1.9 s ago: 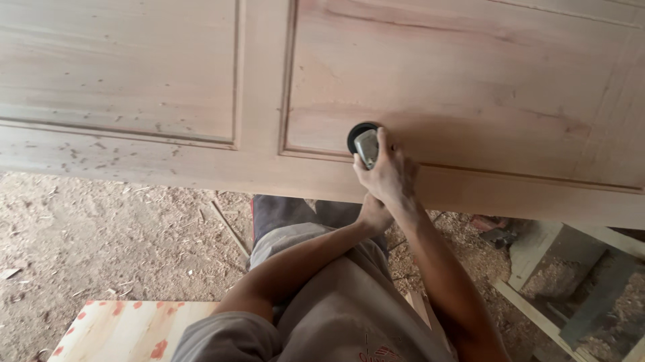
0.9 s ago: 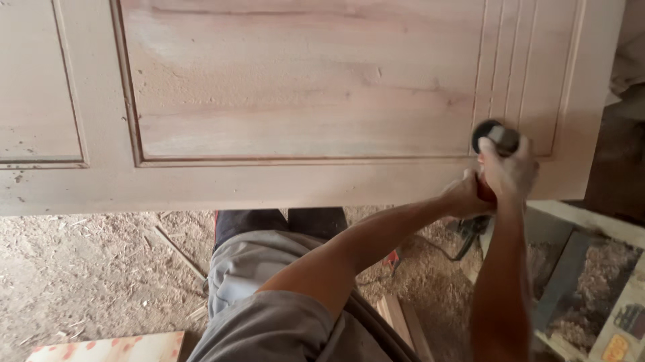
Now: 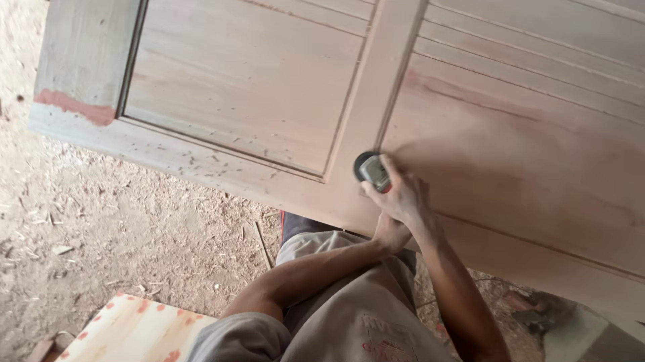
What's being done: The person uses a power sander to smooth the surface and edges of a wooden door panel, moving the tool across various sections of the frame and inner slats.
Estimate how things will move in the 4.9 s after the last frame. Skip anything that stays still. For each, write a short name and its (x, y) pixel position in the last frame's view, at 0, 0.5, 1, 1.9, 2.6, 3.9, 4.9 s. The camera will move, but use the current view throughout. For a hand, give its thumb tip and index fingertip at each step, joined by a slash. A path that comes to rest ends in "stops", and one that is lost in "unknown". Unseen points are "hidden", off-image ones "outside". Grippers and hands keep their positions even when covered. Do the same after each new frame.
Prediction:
red corded power sander with black disc: (383, 191) (365, 158) (411, 109) (156, 74) (189, 35) outside outside
left hand: (421, 219)/(414, 206) (425, 165)/(416, 152) (406, 169)/(395, 181) (179, 124)/(179, 112) (202, 80)/(204, 71) outside outside
right hand: (367, 186)/(383, 155) (347, 153)/(354, 120) (392, 77)/(416, 59) (123, 55)/(169, 32) outside/(202, 0) outside outside

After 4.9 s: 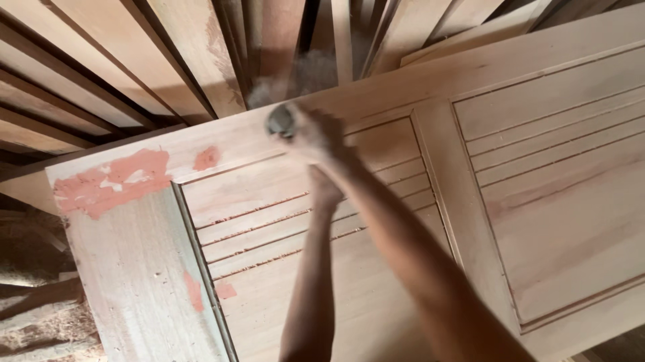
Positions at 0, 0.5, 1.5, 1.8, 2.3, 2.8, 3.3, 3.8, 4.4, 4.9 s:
red corded power sander with black disc: (303, 149) (416, 89) (378, 111) (344, 127) (235, 160) (191, 177) (255, 159) (367, 130) (474, 73) (440, 97)
left hand: (354, 154)/(344, 150) (461, 110)/(441, 88) (418, 118)/(390, 117) (381, 133)/(354, 131) (268, 157)/(251, 158) (219, 171)/(212, 171) (295, 156)/(275, 153) (414, 130)/(377, 132) (521, 82)/(478, 81) (482, 105)/(462, 105)
right hand: (275, 140)/(287, 112) (392, 74)/(418, 42) (351, 97)/(371, 69) (316, 117)/(333, 89) (198, 160)/(206, 127) (155, 181)/(160, 145) (218, 159)/(226, 129) (335, 122)/(350, 93) (454, 55)/(473, 28) (415, 83)/(429, 55)

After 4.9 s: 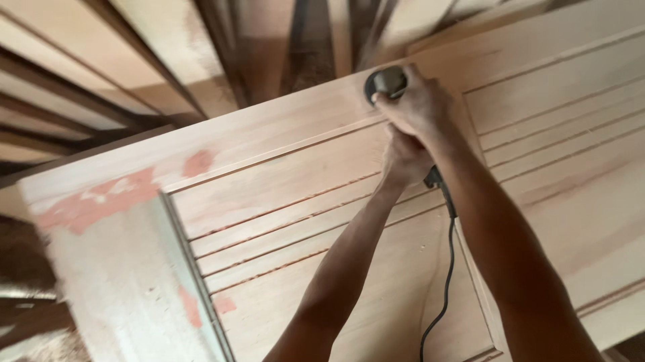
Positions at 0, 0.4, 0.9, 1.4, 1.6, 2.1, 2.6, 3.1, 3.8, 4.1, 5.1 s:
red corded power sander with black disc: (404, 121) (292, 148) (220, 142) (174, 141) (170, 138) (262, 143) (383, 136) (487, 121) (317, 153) (231, 165) (202, 172)
left hand: (445, 142)/(428, 134) (332, 162)/(308, 149) (260, 152)/(240, 140) (211, 146)/(197, 140) (204, 143)/(194, 132) (305, 155)/(285, 142) (433, 156)/(395, 145) (533, 151)/(496, 139) (363, 173)/(340, 155) (274, 176)/(256, 156) (244, 181)/(239, 172)
right hand: (378, 99)/(404, 68) (261, 137)/(279, 100) (183, 133)/(198, 98) (134, 138)/(140, 98) (133, 134)/(142, 95) (227, 138)/(246, 101) (350, 120)/(380, 85) (454, 92)/(496, 63) (281, 139)/(307, 93) (190, 156)/(200, 109) (158, 170)/(168, 130)

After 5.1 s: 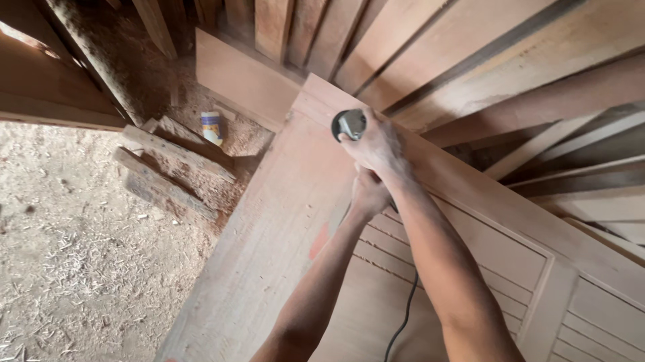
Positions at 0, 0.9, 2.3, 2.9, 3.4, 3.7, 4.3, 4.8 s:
red corded power sander with black disc: (366, 154) (480, 209) (297, 185) (258, 234) (297, 195) (315, 178) (321, 160) (280, 249)
left hand: (402, 174)/(381, 166) (500, 246)/(464, 214) (337, 190)/(326, 180) (300, 238)/(287, 227) (334, 197)/(320, 186) (354, 183)/(338, 171) (362, 168)/(347, 161) (318, 256)/(303, 243)
right hand: (341, 137)/(361, 111) (468, 181)/(486, 175) (265, 185)/(267, 138) (208, 255)/(207, 214) (259, 192)/(268, 154) (279, 172)/(289, 139) (292, 142)/(311, 122) (236, 254)/(251, 223)

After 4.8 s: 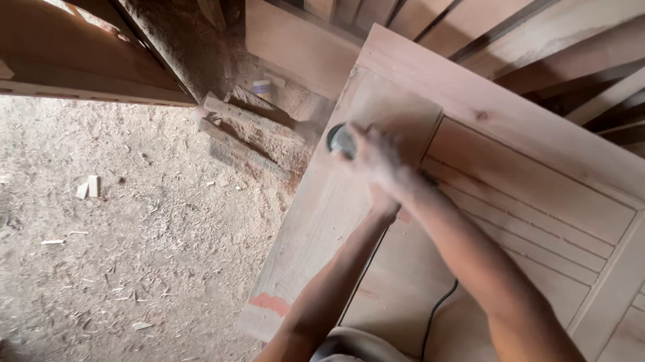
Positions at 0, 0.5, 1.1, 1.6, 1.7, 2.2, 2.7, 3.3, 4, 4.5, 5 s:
red corded power sander with black disc: (373, 159) (349, 213) (424, 159) (454, 101) (455, 102) (420, 192) (416, 200) (469, 135) (473, 140) (406, 234) (462, 175)
left hand: (411, 170)/(393, 161) (378, 226)/(364, 215) (446, 168)/(426, 158) (476, 112)/(455, 104) (476, 114)/(456, 107) (422, 230)/(419, 210) (431, 230)/(419, 213) (491, 154)/(477, 147) (487, 172)/(476, 164) (423, 262)/(413, 250) (476, 208)/(464, 197)
right hand: (335, 155)/(349, 129) (309, 222)/(312, 189) (387, 151)/(403, 121) (424, 84)/(443, 63) (427, 88)/(445, 67) (394, 198)/(400, 168) (382, 206)/(389, 172) (438, 120)/(453, 90) (445, 127)/(461, 98) (378, 243)/(386, 212) (437, 165)/(450, 136)

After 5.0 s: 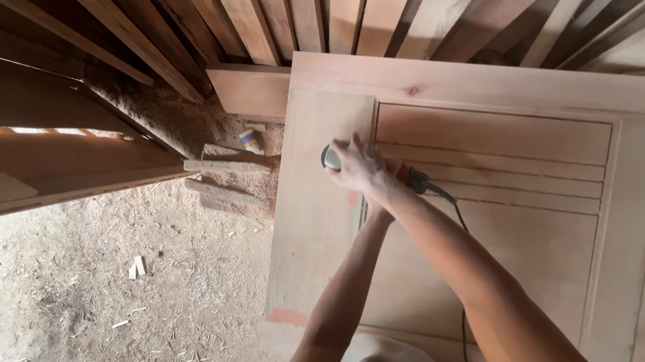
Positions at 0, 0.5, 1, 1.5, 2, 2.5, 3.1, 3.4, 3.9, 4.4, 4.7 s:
red corded power sander with black disc: (371, 169) (373, 108) (367, 173) (360, 203) (374, 142) (380, 91) (365, 138) (339, 196) (355, 156) (360, 194) (350, 234)
left hand: (405, 192)/(394, 184) (403, 122)/(391, 118) (406, 201)/(395, 192) (395, 238)/(386, 226) (410, 166)/(398, 158) (418, 103)/(405, 99) (411, 156)/(399, 149) (394, 216)/(382, 206) (395, 169)/(387, 162) (403, 205)/(394, 198) (389, 232)/(380, 225)
right hand: (329, 172)/(334, 142) (333, 101)/(346, 76) (324, 184)/(326, 152) (323, 216)/(320, 187) (332, 147)/(335, 115) (338, 87)/(347, 60) (323, 146)/(323, 115) (296, 215)/(293, 184) (315, 153)/(329, 126) (317, 203)/(322, 172) (306, 245)/(306, 217)

